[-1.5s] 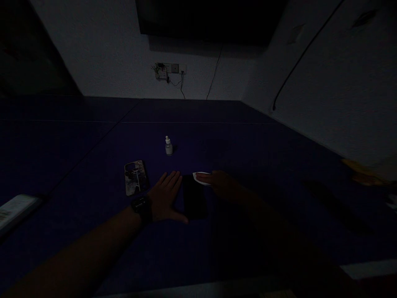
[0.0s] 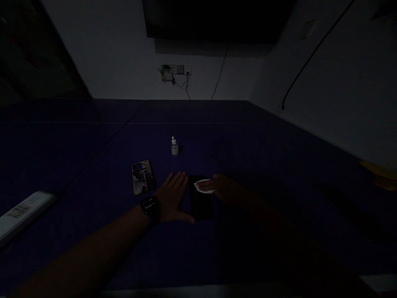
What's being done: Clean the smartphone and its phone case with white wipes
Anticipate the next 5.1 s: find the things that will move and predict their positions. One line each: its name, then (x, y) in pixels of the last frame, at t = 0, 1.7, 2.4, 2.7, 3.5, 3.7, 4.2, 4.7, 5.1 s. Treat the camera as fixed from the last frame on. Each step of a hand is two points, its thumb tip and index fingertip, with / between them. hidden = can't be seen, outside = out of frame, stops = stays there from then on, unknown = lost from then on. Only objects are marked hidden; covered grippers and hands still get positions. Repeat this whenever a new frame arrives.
white wipe: (204, 186) (209, 183) (205, 185) (205, 180) (196, 183) (201, 178) (198, 180) (209, 186) (213, 195)
right hand: (216, 191)/(197, 188) (218, 187)/(199, 184) (216, 189)/(198, 186) (216, 188)/(198, 181) (204, 187)/(188, 185) (206, 185)/(192, 180) (205, 187)/(190, 181) (222, 195)/(203, 189) (216, 215)/(206, 192)

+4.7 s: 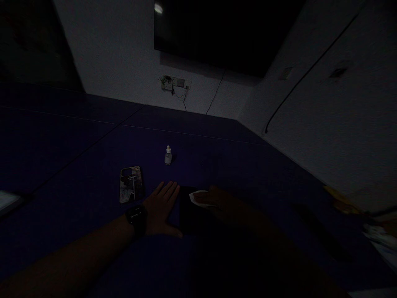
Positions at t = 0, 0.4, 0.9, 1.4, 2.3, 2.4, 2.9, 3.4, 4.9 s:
white wipe: (199, 198) (202, 208) (199, 199) (198, 200) (200, 201) (199, 204) (195, 203) (194, 204) (199, 203)
right hand: (212, 208)/(193, 201) (204, 229)/(195, 204) (203, 211)/(194, 203) (210, 211)/(192, 203) (212, 211)/(194, 204) (212, 214)/(193, 208) (208, 215)/(191, 207) (208, 216)/(191, 210) (212, 215)/(193, 206)

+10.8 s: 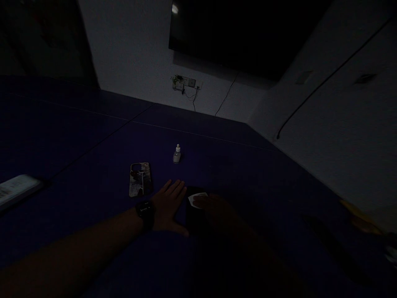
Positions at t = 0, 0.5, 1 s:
white wipe: (197, 200) (201, 206) (193, 207)
right hand: (207, 211)/(193, 205) (207, 217)/(195, 213) (202, 217)/(187, 215)

